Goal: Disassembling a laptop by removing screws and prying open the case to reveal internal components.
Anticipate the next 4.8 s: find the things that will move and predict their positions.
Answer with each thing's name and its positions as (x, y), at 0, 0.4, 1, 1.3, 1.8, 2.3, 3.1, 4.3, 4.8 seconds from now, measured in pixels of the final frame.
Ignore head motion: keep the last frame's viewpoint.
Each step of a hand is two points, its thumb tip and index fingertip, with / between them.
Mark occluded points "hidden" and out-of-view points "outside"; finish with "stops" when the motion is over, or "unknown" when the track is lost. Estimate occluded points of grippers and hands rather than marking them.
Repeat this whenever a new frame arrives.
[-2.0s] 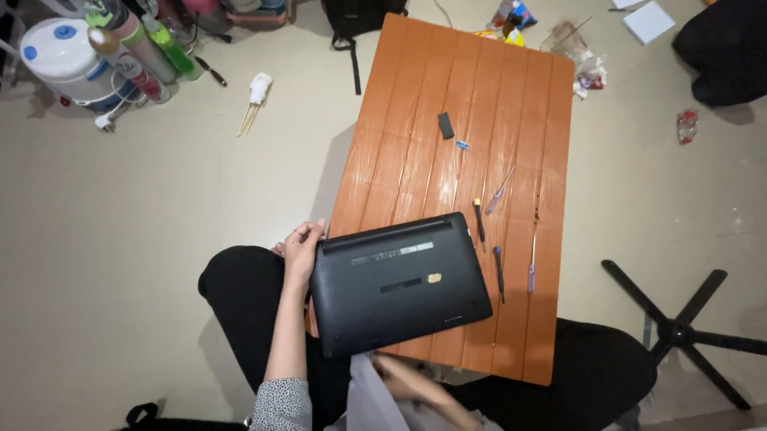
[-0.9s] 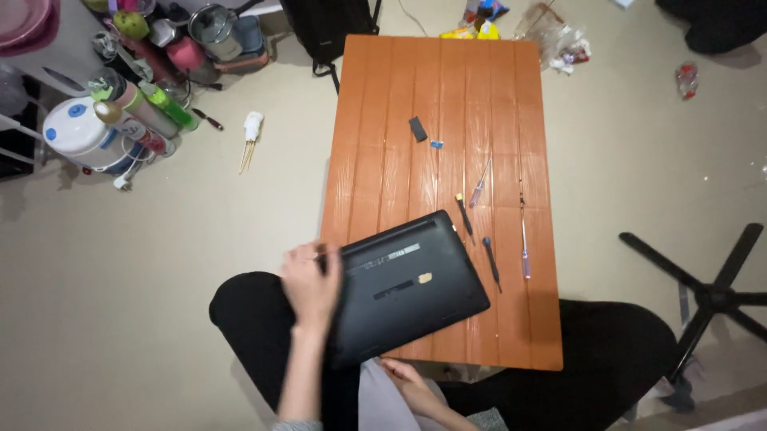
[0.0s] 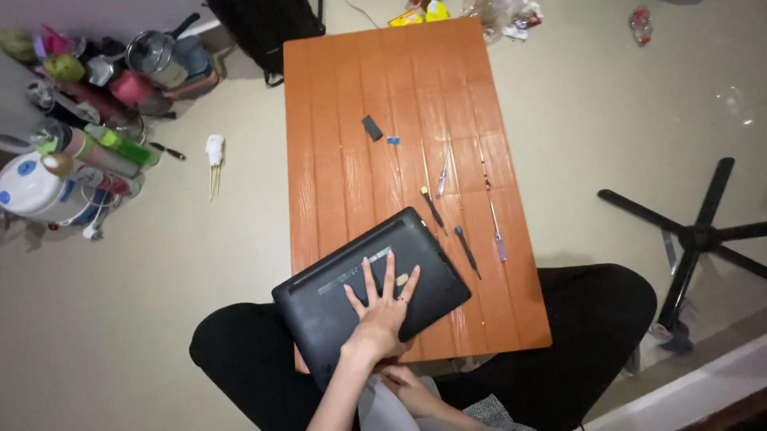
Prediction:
black laptop: (372, 296) (376, 296) (374, 279) (373, 279) (373, 279) (370, 299) (362, 300) (370, 312) (368, 310)
flat metal pry tool: hidden hidden (415, 334) (417, 334) (420, 340) (424, 342) (432, 345) hidden (429, 366)
left hand: (401, 345)/(414, 268) (398, 351)/(412, 272) (390, 357)/(371, 276) (399, 345)/(377, 274) (393, 348)/(378, 281) (363, 376)/(374, 303) (419, 350)/(429, 287) (405, 364)/(438, 309) (416, 375)/(436, 308)
right hand: (381, 379)/(372, 378) (396, 380)/(385, 379) (427, 353)/(415, 353) (428, 351)/(419, 357) (434, 354)/(425, 364) (436, 389)/(437, 403) (444, 361)/(433, 368) (426, 370)/(420, 385) (437, 377)/(438, 397)

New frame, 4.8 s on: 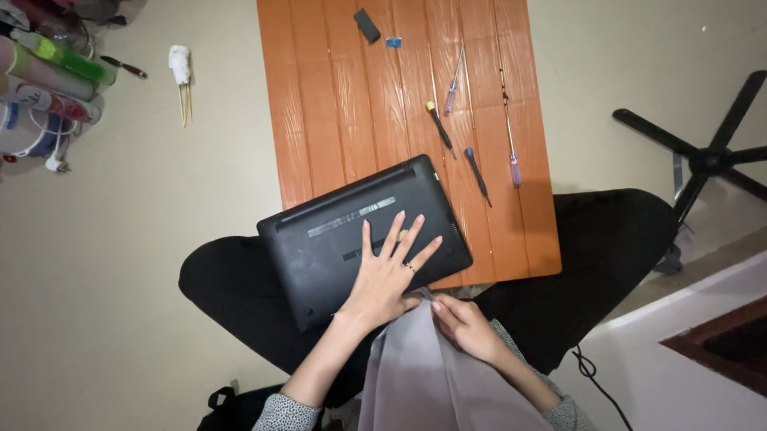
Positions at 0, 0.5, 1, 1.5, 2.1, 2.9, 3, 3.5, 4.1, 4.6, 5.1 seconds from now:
black laptop: (366, 242) (369, 244) (361, 256) (368, 262) (367, 259) (363, 265) (363, 264) (366, 262) (373, 261) (376, 262) (369, 291)
flat metal pry tool: (429, 296) (493, 240) (490, 245) (484, 254) (481, 252) hidden hidden hidden hidden hidden (513, 224)
left hand: (416, 304)/(438, 238) (458, 285)/(461, 224) (468, 279)/(462, 246) (475, 299)/(472, 262) (472, 297)/(473, 244) (470, 299)/(495, 258) (471, 299)/(495, 261) (474, 288)/(495, 255) (472, 303)/(493, 257) (480, 315)/(490, 256) (360, 260)/(416, 256)
right hand: (437, 305)/(438, 324) (516, 259)/(508, 253) (515, 247)/(504, 248) (498, 258)/(498, 259) (488, 250)/(488, 257) (470, 257)/(464, 253) (472, 259)/(465, 254) (463, 259)/(471, 273) (466, 260)/(478, 277) (468, 260)/(485, 281) (530, 231)/(519, 229)

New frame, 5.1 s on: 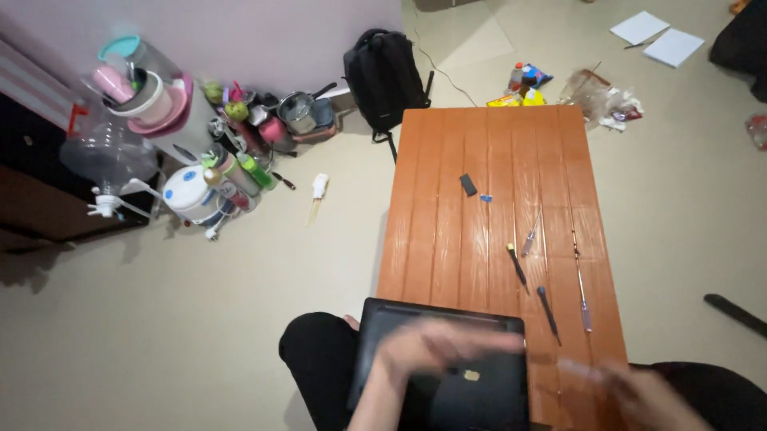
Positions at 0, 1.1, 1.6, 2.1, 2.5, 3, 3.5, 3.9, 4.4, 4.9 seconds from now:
black laptop: (441, 369) (447, 372) (434, 361) (431, 305) (437, 291) (445, 299) (452, 303) (451, 303) (449, 301) (453, 313)
flat metal pry tool: (580, 370) hidden hidden (495, 342) (493, 309) (534, 351) (497, 409) (493, 410) (492, 413) outside
left hand: (439, 341)/(485, 348) (382, 311)/(381, 288) (393, 337)/(377, 313) (406, 341)/(373, 316) (448, 403)/(398, 338) (468, 412)/(429, 363) (479, 402)/(476, 344) (476, 404)/(475, 347) (466, 405)/(472, 354) (465, 425)/(471, 371)
right hand: (598, 381)/(586, 377) (459, 411)/(482, 389) (498, 396)/(498, 383) (496, 357)/(497, 355) (504, 330)/(504, 323) (534, 373)/(524, 374) (506, 426)/outside (502, 425)/outside (504, 427)/outside outside

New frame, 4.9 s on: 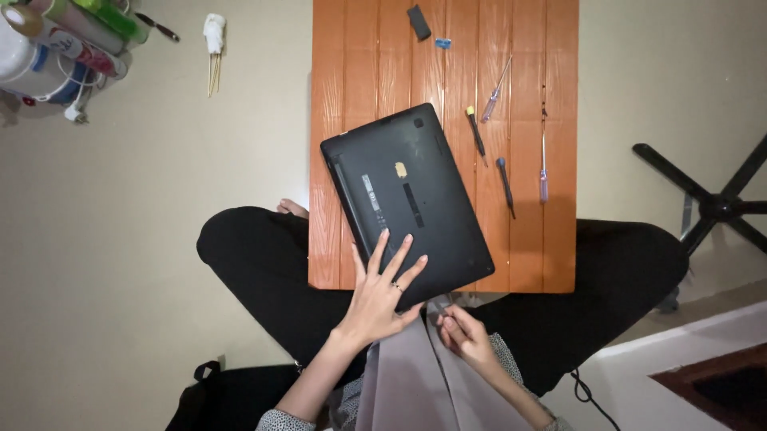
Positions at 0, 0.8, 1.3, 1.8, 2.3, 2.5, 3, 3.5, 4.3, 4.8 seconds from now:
black laptop: (407, 206) (408, 205) (410, 204) (407, 200) (404, 206) (404, 203) (410, 198) (409, 195) stops
flat metal pry tool: (439, 308) (432, 308) (428, 306) (425, 306) (423, 308) (418, 303) (420, 291) (423, 295) (456, 290) (451, 290)
left hand: (420, 307)/(426, 258) (420, 304)/(426, 255) (404, 318)/(374, 236) (395, 314)/(371, 235) (399, 310)/(378, 242) (402, 301)/(375, 241) (406, 297)/(379, 238) (408, 298)/(380, 238) (415, 102)/(391, 87) (420, 100)/(391, 93)
right hand: (445, 318)/(437, 324) (434, 321)/(425, 320) (436, 318)/(429, 328) (435, 319)/(427, 326) (427, 314)/(423, 324) (422, 317)/(418, 320) (420, 305)/(413, 308) (427, 308)/(419, 310) (460, 304)/(449, 314) (453, 305)/(444, 314)

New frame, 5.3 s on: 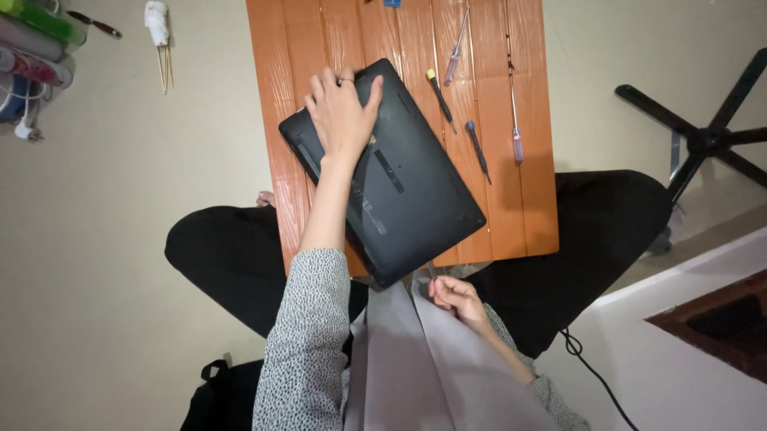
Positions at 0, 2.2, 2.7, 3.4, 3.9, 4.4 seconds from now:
black laptop: (382, 174) (376, 202) (378, 192) (379, 200) stops
left hand: (379, 78)/(349, 74) (353, 101)/(326, 101) (364, 95)/(341, 90) (360, 98)/(338, 90) (361, 102)/(344, 93) (357, 100)/(334, 98)
right hand: (437, 282)/(431, 294) (428, 270)/(421, 271) unknown

